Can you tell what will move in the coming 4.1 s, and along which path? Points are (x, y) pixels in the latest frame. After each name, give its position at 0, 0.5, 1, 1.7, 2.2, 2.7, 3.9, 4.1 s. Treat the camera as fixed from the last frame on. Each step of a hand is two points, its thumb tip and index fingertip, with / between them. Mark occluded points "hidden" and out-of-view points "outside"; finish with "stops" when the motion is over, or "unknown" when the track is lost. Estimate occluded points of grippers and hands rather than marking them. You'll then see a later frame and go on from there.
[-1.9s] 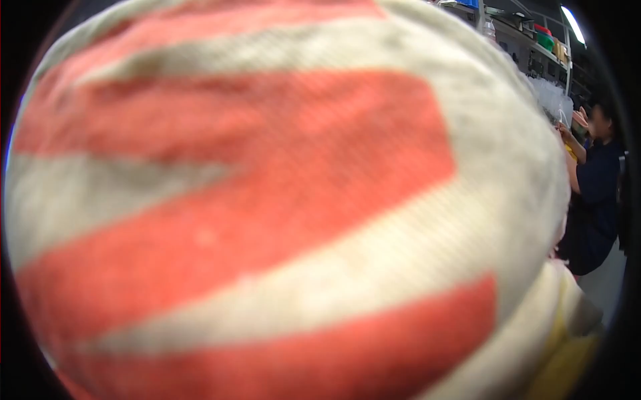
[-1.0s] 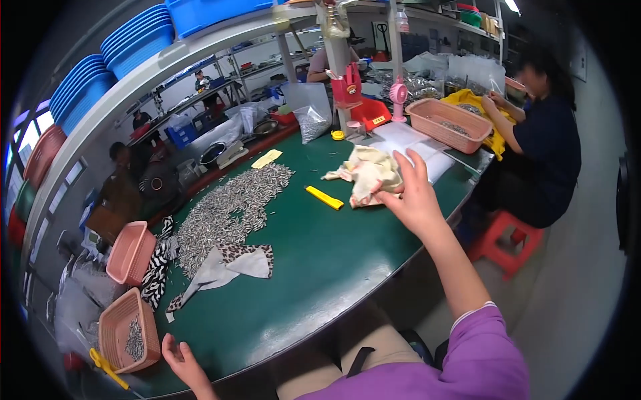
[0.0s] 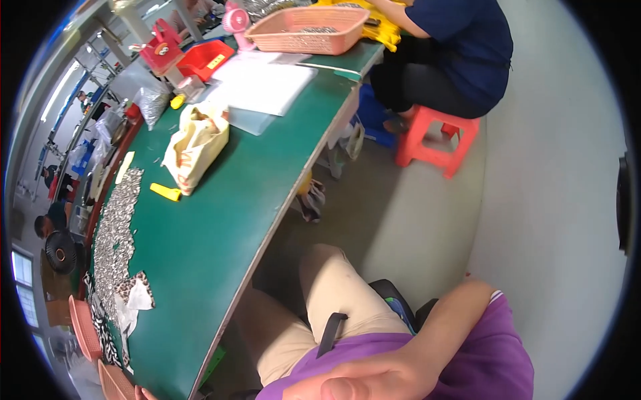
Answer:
cream cloth with red lettering: (197, 146) (197, 146) (197, 146) (198, 153) (201, 150) (199, 133) (203, 155) (181, 176)
left hand: (143, 388)/(138, 387) (146, 388)/(140, 386) (149, 389)/(141, 387) (158, 386)/(143, 383) (152, 329)/(134, 314) (130, 268)/(145, 244) (142, 343)/(129, 337) (143, 344)/(133, 337)
right hand: (322, 389)/outside (370, 134)/(362, 144) (371, 235)/(385, 229) (199, 151)/(204, 131) (208, 134)/(207, 129) (200, 119)/(204, 110) (213, 128)/(193, 107) (152, 269)/(135, 255)

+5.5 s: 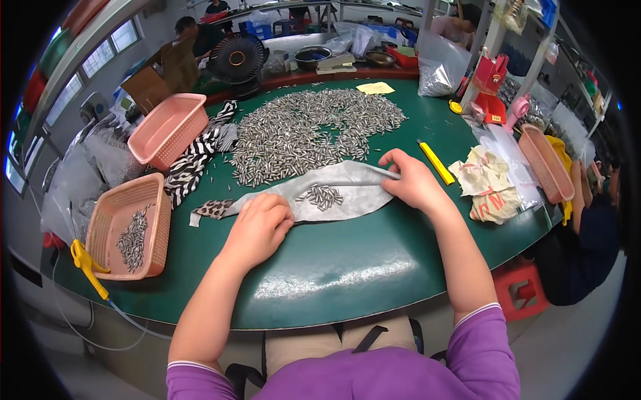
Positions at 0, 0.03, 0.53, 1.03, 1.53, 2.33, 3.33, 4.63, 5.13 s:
leopard-print cloth with grey reverse: (316, 194) (316, 197) (330, 211) (326, 220) stops
yellow utility knife: (436, 162) (436, 162) (430, 155) (387, 155) (368, 175) (366, 173) (340, 205) (333, 211) (334, 212)
small metal pin: hidden hidden hidden hidden hidden (292, 206) (303, 202) (307, 204) (316, 209)
left hand: (287, 222)/(285, 218) (288, 226)/(286, 222) (298, 247)/(297, 236) (280, 225)/(278, 213) (293, 220)/(294, 213) (287, 209)/(289, 203) (294, 202)/(298, 201) (300, 200)/(303, 202) (309, 204)/(312, 213)
right hand: (386, 184)/(384, 166) (388, 188)/(386, 170) (428, 158)/(435, 147) (375, 156)/(379, 149) (354, 178)/(357, 167) (358, 175)/(358, 169) (340, 211)/(323, 193) (336, 216)/(320, 199) (344, 200)/(329, 179)

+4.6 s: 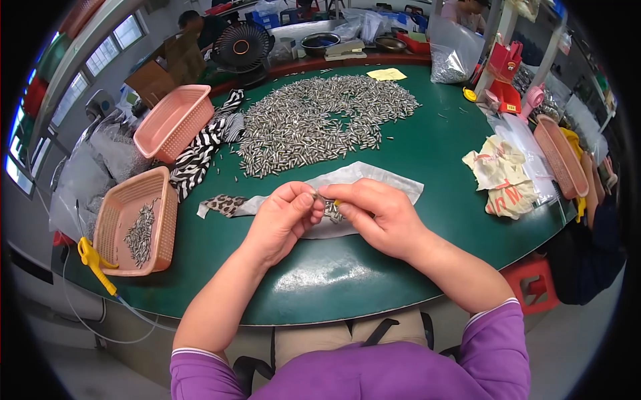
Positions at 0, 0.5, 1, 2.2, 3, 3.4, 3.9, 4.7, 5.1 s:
yellow utility knife: (340, 203) (340, 204) (341, 205) hidden hidden (355, 193) hidden hidden hidden
left hand: (307, 191)/(311, 193) (316, 196)/(320, 205) (304, 191)/(314, 198) (309, 189)/(315, 201) (308, 198)/(311, 195) (312, 197)/(310, 201) (308, 196)/(310, 195) (309, 198)/(310, 195) (316, 202)/(317, 202)
right hand: (344, 207)/(327, 190) (352, 191)/(337, 170) (347, 209)/(330, 191) (344, 211)/(326, 193) (343, 209)/(326, 192) (354, 203)/(329, 189) (347, 209)/(326, 192) (343, 210)/(325, 193) (356, 195)/(336, 175)

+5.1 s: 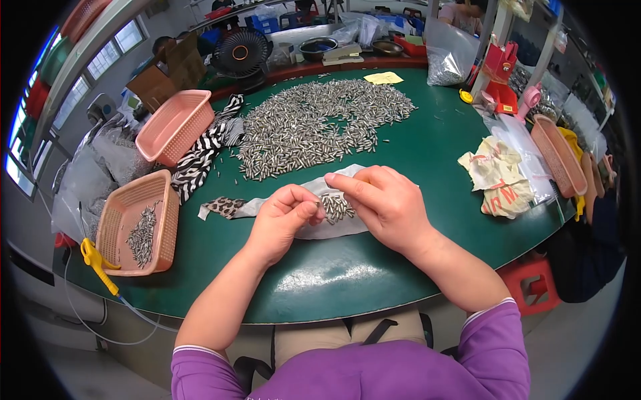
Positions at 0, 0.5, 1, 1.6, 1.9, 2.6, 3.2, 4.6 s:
left hand: (313, 205)/(314, 206) (303, 196)/(311, 200) (304, 196)/(313, 203) (301, 196)/(312, 202) (316, 205)/(321, 212) (309, 203)/(307, 198) (309, 204)/(309, 201) (113, 203)/(116, 210)
right hand: (352, 198)/(332, 179) (344, 210)/(325, 193) (346, 214)/(323, 197) (340, 213)/(322, 197) (345, 203)/(326, 187) (343, 213)/(322, 197) (343, 207)/(326, 190) (385, 145)/(390, 141)

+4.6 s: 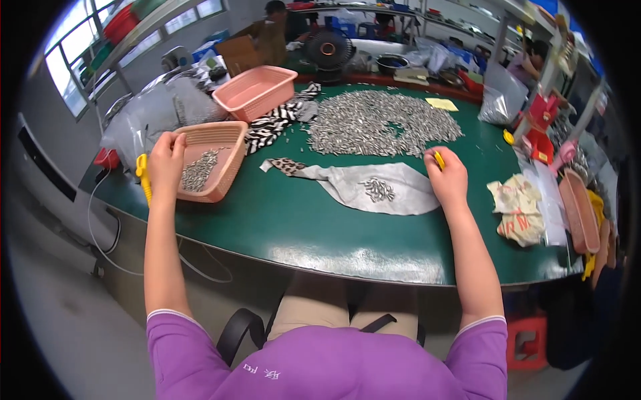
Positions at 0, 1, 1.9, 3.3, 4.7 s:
yellow utility knife: (440, 161) (423, 166) (384, 184) hidden hidden
left hand: (182, 134)/(181, 142) (344, 161)/(343, 159) (361, 179)/(366, 177) (364, 179)/(366, 179) (365, 182)/(362, 173)
right hand: (427, 154)/(432, 153) (413, 163)/(414, 156) (385, 190)/(381, 176) (388, 191)/(377, 174) (384, 188)/(376, 172)

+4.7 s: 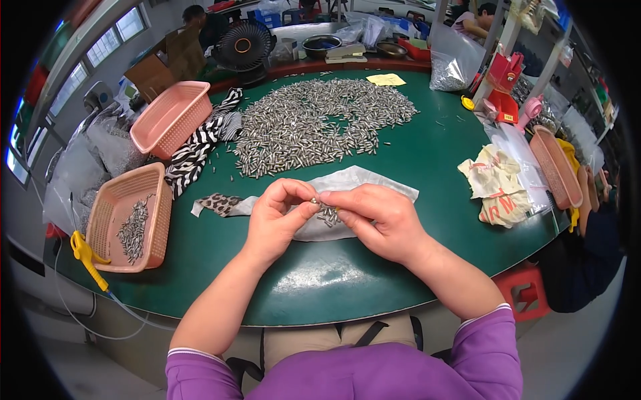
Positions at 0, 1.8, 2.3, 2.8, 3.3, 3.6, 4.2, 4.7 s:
yellow utility knife: hidden hidden hidden (357, 192) (387, 172) (378, 167) (371, 175) (366, 189)
small metal pin: (316, 201) (316, 206) (319, 207) (328, 215) hidden hidden hidden hidden
left hand: (316, 206)/(310, 196) (314, 212)/(314, 207) (315, 212)/(313, 208) (323, 219)/(323, 214) (212, 158)/(215, 156) (122, 208)/(109, 196) (314, 218)/(312, 211) (312, 193)/(316, 186)
right hand: (341, 213)/(326, 197) (345, 216)/(328, 201) (347, 214)/(329, 198) (351, 206)/(332, 191) (371, 172)/(379, 165) (363, 166)/(370, 160) (363, 176)/(362, 165) (348, 194)/(352, 179)

